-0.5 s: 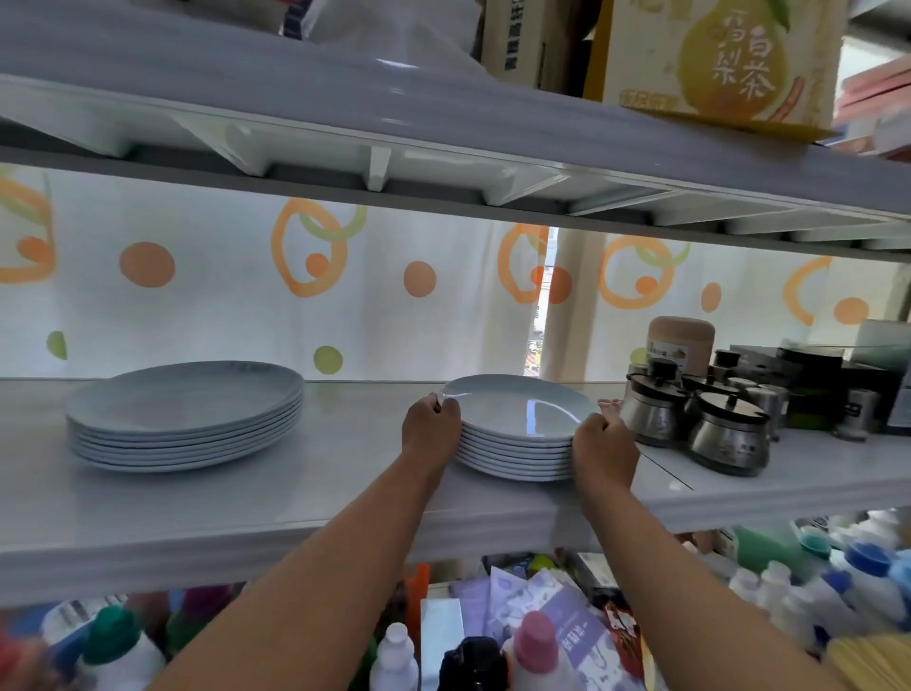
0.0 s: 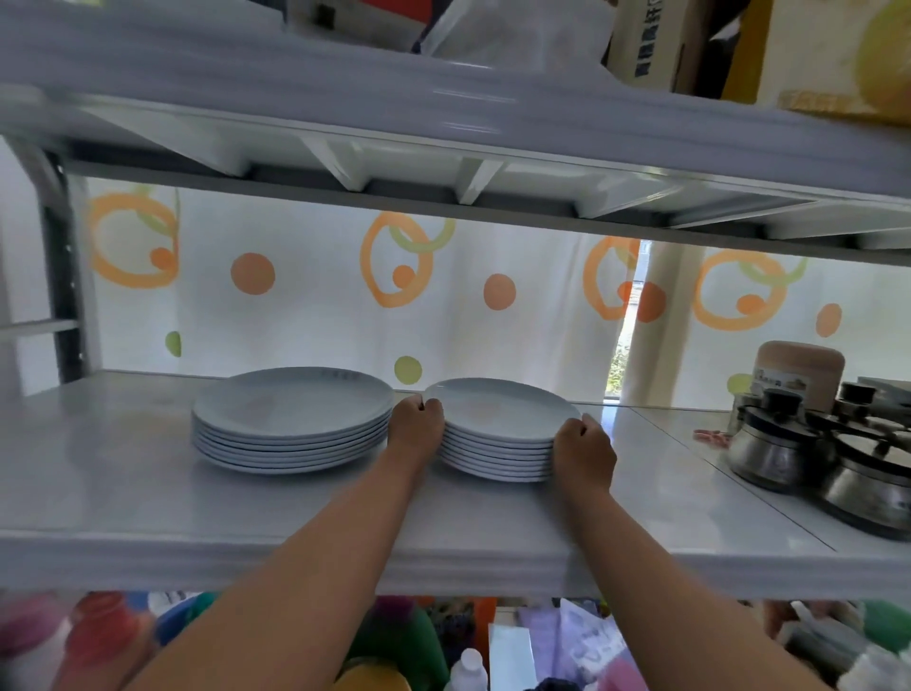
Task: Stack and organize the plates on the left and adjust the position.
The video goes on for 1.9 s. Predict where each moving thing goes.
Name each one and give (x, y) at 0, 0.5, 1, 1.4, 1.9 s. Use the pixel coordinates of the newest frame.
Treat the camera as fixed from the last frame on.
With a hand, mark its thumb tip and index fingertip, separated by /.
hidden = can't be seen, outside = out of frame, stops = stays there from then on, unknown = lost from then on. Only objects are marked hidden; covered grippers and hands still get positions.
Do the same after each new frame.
stack of large white plates: (293, 419) (293, 419) (293, 419) (307, 418) (319, 418)
left hand: (430, 404)/(429, 416) (415, 377)/(414, 373) (168, 398)/(185, 406) (206, 397)/(223, 398) (223, 397)/(249, 407)

